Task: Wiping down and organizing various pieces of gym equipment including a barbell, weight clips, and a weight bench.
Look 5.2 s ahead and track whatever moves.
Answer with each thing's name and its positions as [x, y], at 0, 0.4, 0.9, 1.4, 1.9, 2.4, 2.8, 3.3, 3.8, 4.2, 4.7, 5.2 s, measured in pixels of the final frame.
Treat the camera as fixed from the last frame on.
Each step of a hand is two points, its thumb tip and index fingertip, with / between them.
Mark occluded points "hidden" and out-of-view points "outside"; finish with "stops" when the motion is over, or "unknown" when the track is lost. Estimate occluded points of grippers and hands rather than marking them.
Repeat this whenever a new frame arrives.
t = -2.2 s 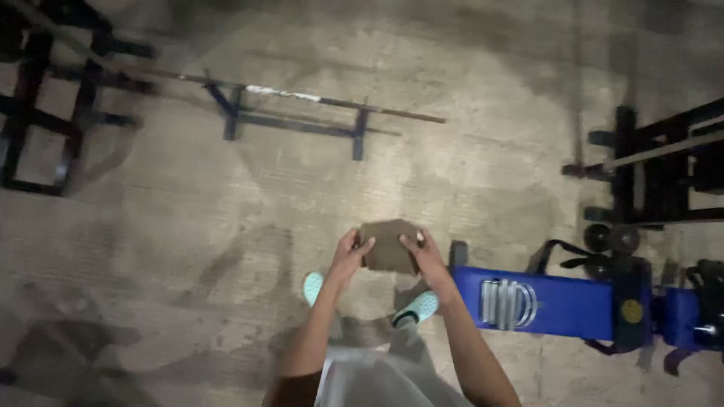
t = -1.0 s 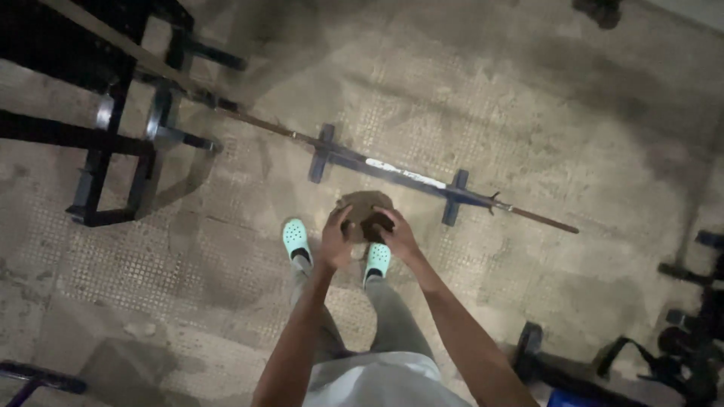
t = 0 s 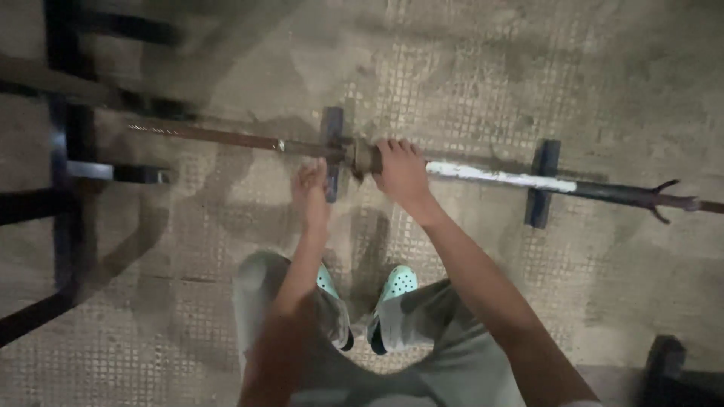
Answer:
brown cleaning cloth: [371, 159] [389, 158] [409, 165] [387, 160] [480, 168] [430, 160] [455, 160] [550, 180] [502, 176] [587, 192] [612, 199] [606, 191]
left hand: [320, 163]/[314, 167] [323, 147]/[324, 151] [323, 147]/[326, 151] [346, 175]/[323, 167] [407, 140]/[404, 135] [390, 137]/[396, 128] [392, 135]/[401, 124] [393, 140]/[403, 130] [390, 145]/[401, 136] [385, 151]/[387, 136] [582, 199]/[573, 186] [586, 190]/[562, 186]
right hand: [377, 176]/[379, 146] [355, 158]/[354, 143] [404, 172]/[410, 157] [377, 162]/[376, 147] [477, 173]/[482, 164] [407, 158]/[412, 155] [440, 158]/[445, 150] [527, 183]/[538, 170] [489, 177]/[491, 169] [577, 189]/[583, 177] [583, 187]/[592, 181] [598, 193]/[609, 192]

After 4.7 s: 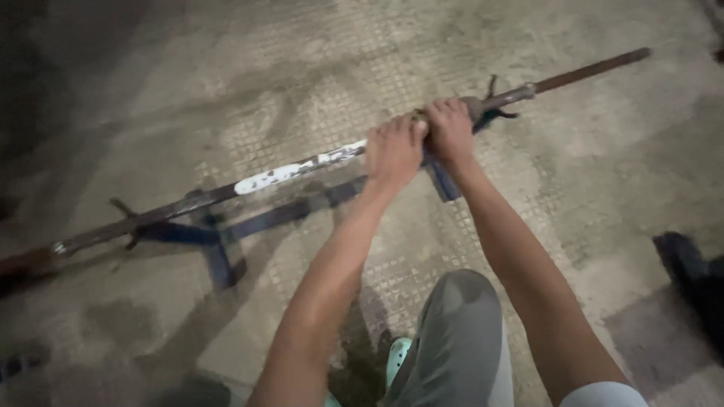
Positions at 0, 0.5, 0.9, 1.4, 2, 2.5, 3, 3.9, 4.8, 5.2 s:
brown cleaning cloth: [455, 113] [455, 113] [453, 115] [402, 131] [240, 188] [190, 206] [200, 257] [162, 236] [155, 222] [157, 225]
left hand: [418, 126]/[407, 121] [420, 116]/[403, 129] [423, 121]/[406, 126] [289, 158]/[273, 149] [163, 227]/[157, 211] [195, 261]/[185, 249] [172, 271]/[179, 253] [156, 243]/[148, 233] [162, 212]/[154, 209] [173, 210]/[164, 204]
right hand: [422, 118]/[424, 108] [450, 120]/[458, 112] [410, 129]/[413, 122] [383, 142]/[386, 132] [206, 201]/[211, 195] [195, 232]/[163, 208] [218, 220]/[199, 225] [107, 233]/[105, 206] [126, 204]/[131, 198] [123, 204]/[126, 197]

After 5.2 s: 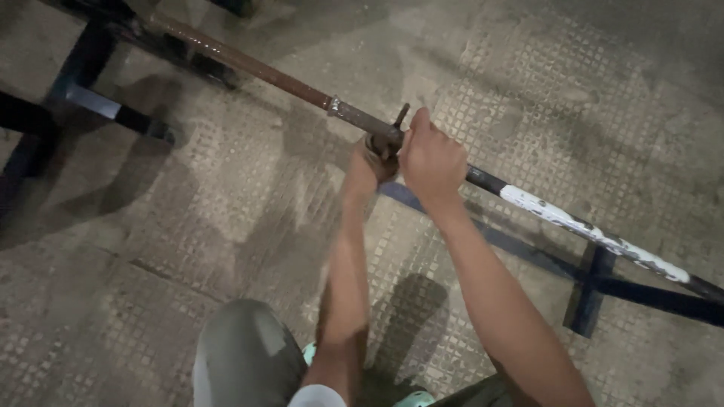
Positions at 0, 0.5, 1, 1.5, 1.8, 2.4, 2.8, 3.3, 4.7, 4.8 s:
brown cleaning cloth: [380, 154] [378, 169] [369, 172] [376, 151] [368, 182] [335, 187] [358, 187] [349, 206] [653, 329] [689, 351]
left hand: [405, 154]/[402, 143] [392, 151]/[371, 139] [393, 163]/[372, 148] [398, 140]/[381, 128] [365, 168]/[361, 159] [352, 183]/[341, 166] [370, 199]/[349, 169] [355, 225]/[354, 194] [701, 368]/[702, 319] outside
right hand: [410, 130]/[419, 128] [410, 131]/[417, 128] [409, 130]/[420, 124] [407, 129]/[418, 125] [407, 129]/[418, 125] [408, 127]/[416, 122] [406, 123]/[419, 118] [408, 126]/[421, 119] [636, 323]/[618, 299] [667, 346]/[642, 316]

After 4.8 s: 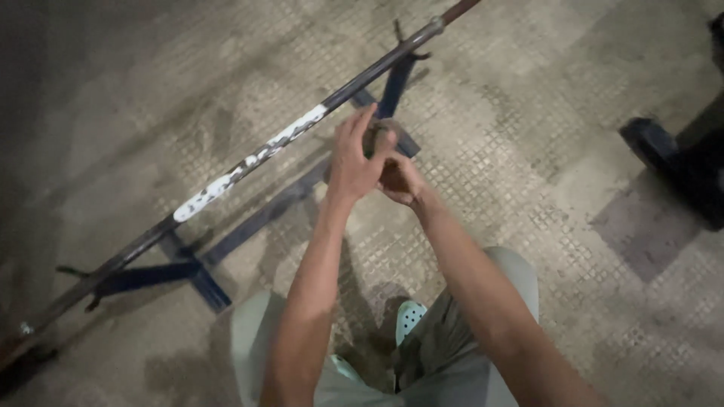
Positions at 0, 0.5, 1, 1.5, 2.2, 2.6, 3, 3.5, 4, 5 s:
brown cleaning cloth: [380, 139] [422, 105] [419, 78] [411, 104] [416, 91] [405, 119] [409, 145] [408, 130] [416, 160] [245, 216]
left hand: [392, 133]/[372, 106] [396, 87]/[399, 49] [387, 78]/[387, 72] [387, 77]/[388, 72] [386, 78]/[388, 72] [391, 77]/[387, 73] [383, 77]/[386, 71] [386, 70]/[389, 66] [404, 70]/[399, 42] [222, 227]/[240, 230]
right hand: [386, 142]/[367, 140] [414, 109]/[413, 104] [396, 78]/[410, 72] [389, 98]/[401, 93] [387, 89]/[410, 84] [387, 118]/[397, 111] [412, 155]/[420, 137] [399, 140]/[410, 124] [415, 155]/[408, 152] [245, 188]/[236, 171]

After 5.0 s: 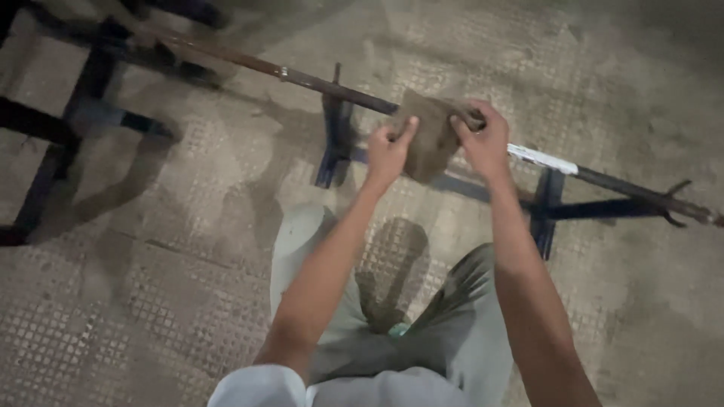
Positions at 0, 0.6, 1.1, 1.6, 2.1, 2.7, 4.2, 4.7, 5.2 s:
brown cleaning cloth: [430, 135] [387, 103] [445, 121] [376, 162] [448, 111] [455, 75] [405, 67] [404, 59] [487, 24]
left hand: [418, 124]/[414, 139] [415, 127]/[423, 97] [459, 161]/[471, 140] [373, 142]/[367, 141] [456, 88]/[454, 95] [438, 74]/[435, 69] [361, 56]/[353, 39] [354, 62]/[348, 55] outside/[456, 25]
right hand: [453, 122]/[459, 108] [440, 93]/[443, 83] [474, 86]/[473, 87] [452, 94]/[461, 89] [459, 94]/[457, 102] [455, 58]/[455, 78] [398, 44]/[399, 44] [405, 40]/[412, 45] outside

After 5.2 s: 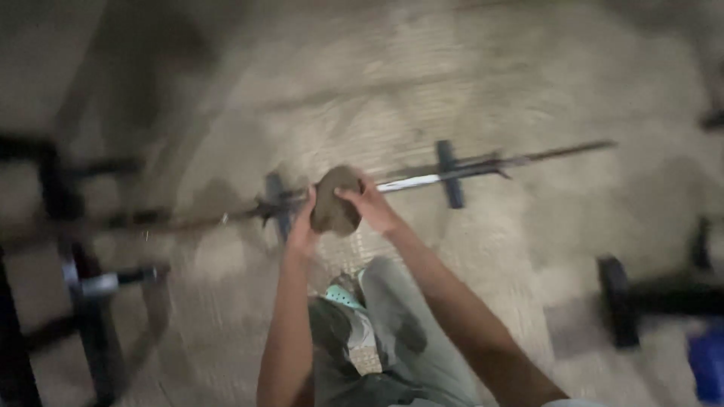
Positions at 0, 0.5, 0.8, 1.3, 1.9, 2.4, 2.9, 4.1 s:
brown cleaning cloth: [337, 200] [512, 316] outside outside outside outside outside outside
left hand: [307, 189]/[321, 188] [506, 299]/[477, 256] outside/[647, 404] outside outside outside outside outside
right hand: [337, 190]/[338, 173] [552, 315]/[560, 283] outside outside outside outside outside outside

